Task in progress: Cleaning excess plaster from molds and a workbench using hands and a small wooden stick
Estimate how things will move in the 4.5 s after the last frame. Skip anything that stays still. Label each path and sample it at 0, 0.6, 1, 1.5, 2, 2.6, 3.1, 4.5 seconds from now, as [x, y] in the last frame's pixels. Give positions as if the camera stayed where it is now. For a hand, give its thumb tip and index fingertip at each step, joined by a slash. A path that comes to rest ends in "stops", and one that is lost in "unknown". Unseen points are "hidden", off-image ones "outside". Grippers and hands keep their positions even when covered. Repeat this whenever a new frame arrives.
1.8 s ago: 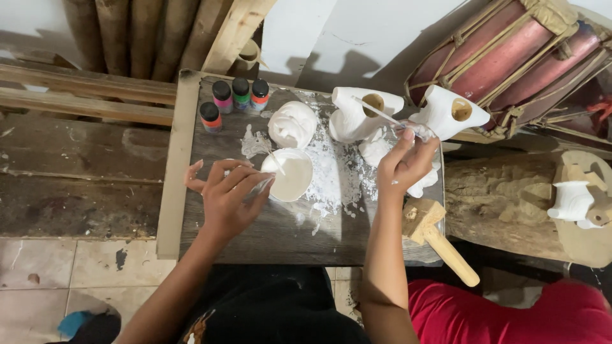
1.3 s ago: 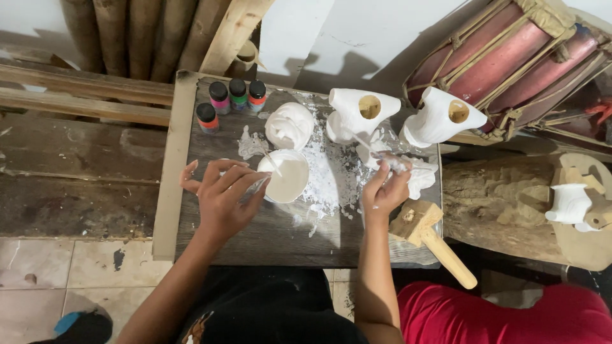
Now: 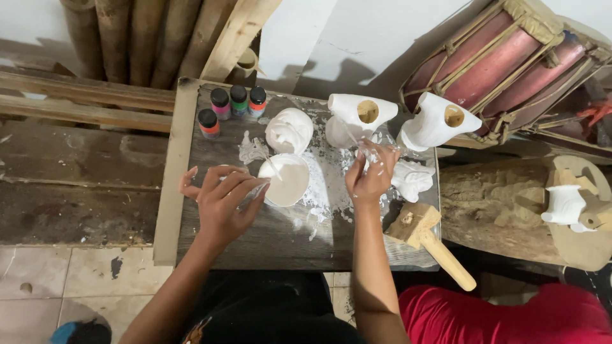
thin plaster-coated brush: [359, 144] [368, 147] [366, 133] [381, 140] [377, 152] [383, 156] [365, 160] [354, 192]
left hand: [267, 185]/[266, 183] [273, 184]/[272, 183] [268, 187]/[269, 186] [285, 185]/[286, 186] [299, 192]/[299, 191] [310, 196]/[309, 196] [322, 199]/[324, 199] [342, 207]/[347, 200]
right hand: [362, 153]/[360, 149] [377, 159]/[377, 157] [381, 148]/[379, 147] [397, 160]/[398, 156] [397, 169]/[397, 167] [401, 170]/[402, 167] [375, 168]/[377, 172] [377, 208]/[375, 206]

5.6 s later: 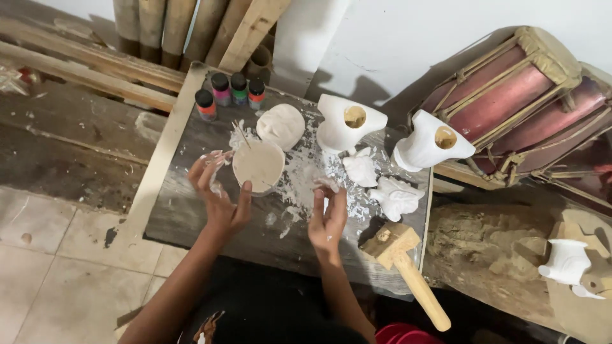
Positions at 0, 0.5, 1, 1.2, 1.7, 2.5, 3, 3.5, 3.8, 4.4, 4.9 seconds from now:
white cup of plaster: [258, 166] [256, 167] [226, 161] [215, 153] [217, 153] stops
left hand: [250, 181]/[223, 160] [273, 203]/[227, 147] [244, 178]/[183, 144] [233, 172]/[172, 131] [230, 179]/[184, 125] [221, 185]/[148, 139] [224, 186]/[157, 145] [221, 190]/[147, 195] [272, 236]/[267, 239] [298, 223]/[302, 197] [314, 235]/[323, 209]
right hand: [317, 191]/[320, 181] [290, 196]/[285, 182] [264, 169]/[307, 148] [261, 156]/[304, 126] [262, 149]/[306, 116] [252, 129]/[297, 106] [246, 124]/[301, 103] [284, 183]/[314, 165] [298, 197]/[317, 185] [332, 211]/[347, 197] [357, 213]/[344, 204]

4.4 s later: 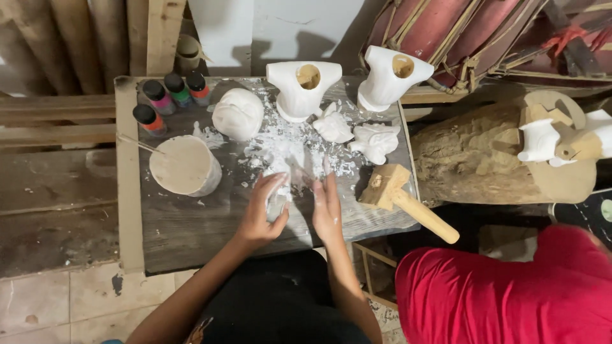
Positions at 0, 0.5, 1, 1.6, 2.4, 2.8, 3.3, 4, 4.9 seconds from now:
white carved crowned puppet head: [375, 141] [375, 141] [375, 141] [374, 142] [382, 139] [384, 136] [308, 142] [292, 143] [297, 134]
left hand: [289, 203]/[283, 177] [308, 207]/[307, 181] [308, 185]/[298, 152] [349, 155]/[345, 149] [356, 148]/[349, 156] [343, 156]/[341, 159] [265, 164]/[267, 165] [249, 170]/[253, 157] [252, 171]/[276, 180]
right hand: [316, 179]/[326, 159] [342, 171]/[326, 167] [383, 154]/[367, 154] [406, 132]/[403, 130] [421, 138]/[413, 127] [427, 150]/[425, 126] [354, 164]/[349, 137] [335, 164]/[335, 139] [332, 143]/[332, 119]

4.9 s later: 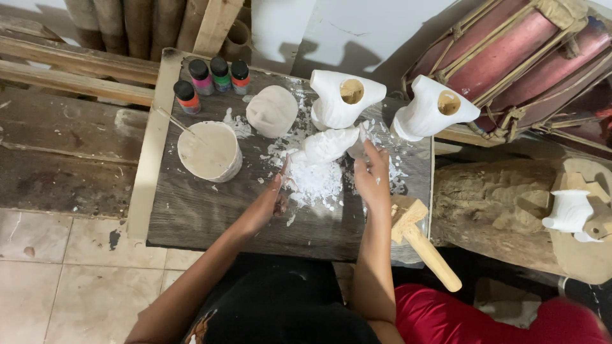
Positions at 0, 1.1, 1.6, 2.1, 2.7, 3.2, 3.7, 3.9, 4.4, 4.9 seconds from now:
thin plaster-coated brush: hidden hidden hidden hidden hidden [198, 132] [193, 140] [197, 137] [213, 142] [229, 146]
left hand: [276, 173]/[296, 186] [277, 170]/[282, 156] [293, 188]/[297, 170] [294, 186]/[295, 174] [266, 178]/[267, 167] [224, 197]/[225, 186] [218, 208]/[220, 195] [218, 208]/[220, 196] [272, 191]/[273, 178] [279, 189]/[279, 177]
right hand: [360, 164]/[366, 140] [363, 171]/[367, 150] [360, 173]/[362, 167] [255, 163]/[259, 159] [222, 167]/[228, 157] [199, 132]/[205, 127] [199, 151]/[203, 150] [206, 151]/[202, 141] [197, 154]/[196, 153] [244, 145]/[250, 156]

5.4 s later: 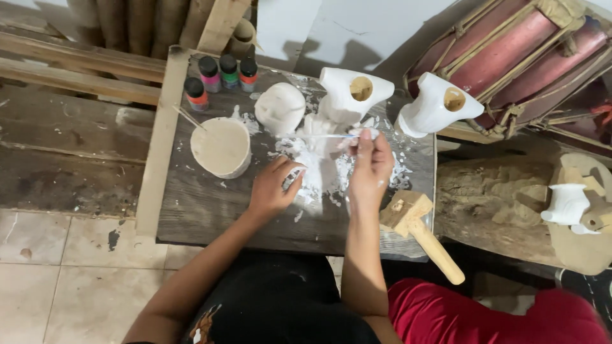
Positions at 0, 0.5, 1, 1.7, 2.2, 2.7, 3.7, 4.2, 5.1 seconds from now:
thin plaster-coated brush: [337, 137] [378, 161] [384, 151] [386, 165] [379, 162] [379, 162] [366, 173] [376, 166] [367, 176]
white cup of plaster: [222, 147] [222, 147] [222, 147] [221, 146] [250, 142] [273, 147] stops
left hand: [301, 174]/[303, 169] [308, 160]/[309, 155] [304, 162]/[301, 157] [250, 156]/[251, 154] [275, 154]/[273, 159] [308, 168]/[304, 162] [323, 192]/[323, 176] [317, 193]/[321, 173] [317, 194]/[325, 170]
right hand: [368, 134]/[354, 138] [420, 163]/[410, 167] [420, 160]/[408, 164] [410, 174]/[400, 175] [406, 171]/[396, 177] [406, 173]/[397, 181] [396, 187]/[386, 191] [406, 177]/[394, 180] [396, 195]/[384, 196]

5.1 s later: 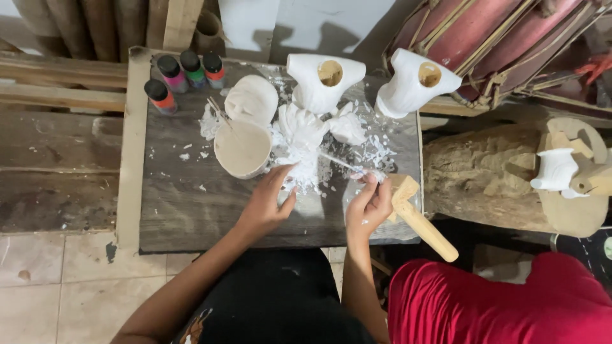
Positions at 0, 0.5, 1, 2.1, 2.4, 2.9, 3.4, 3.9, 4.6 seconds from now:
thin plaster-coated brush: [344, 164] [349, 154] [344, 156] [281, 148] [264, 146] [362, 138] [354, 146] [355, 146] [362, 146]
left hand: [294, 189]/[299, 163] [296, 184]/[302, 162] [301, 186]/[310, 167] [297, 196]/[286, 201] [297, 193]/[300, 180] [291, 191]/[301, 173] [296, 189]/[305, 169] [295, 186]/[307, 168] [297, 185]/[309, 165]
right hand: [375, 180]/[364, 183] [380, 169]/[371, 172] [390, 152]/[375, 157] [236, 157]/[238, 161] [283, 149]/[283, 147] [407, 153]/[399, 151] [379, 157]/[376, 161] [386, 162]/[381, 165] [393, 165]/[386, 162]

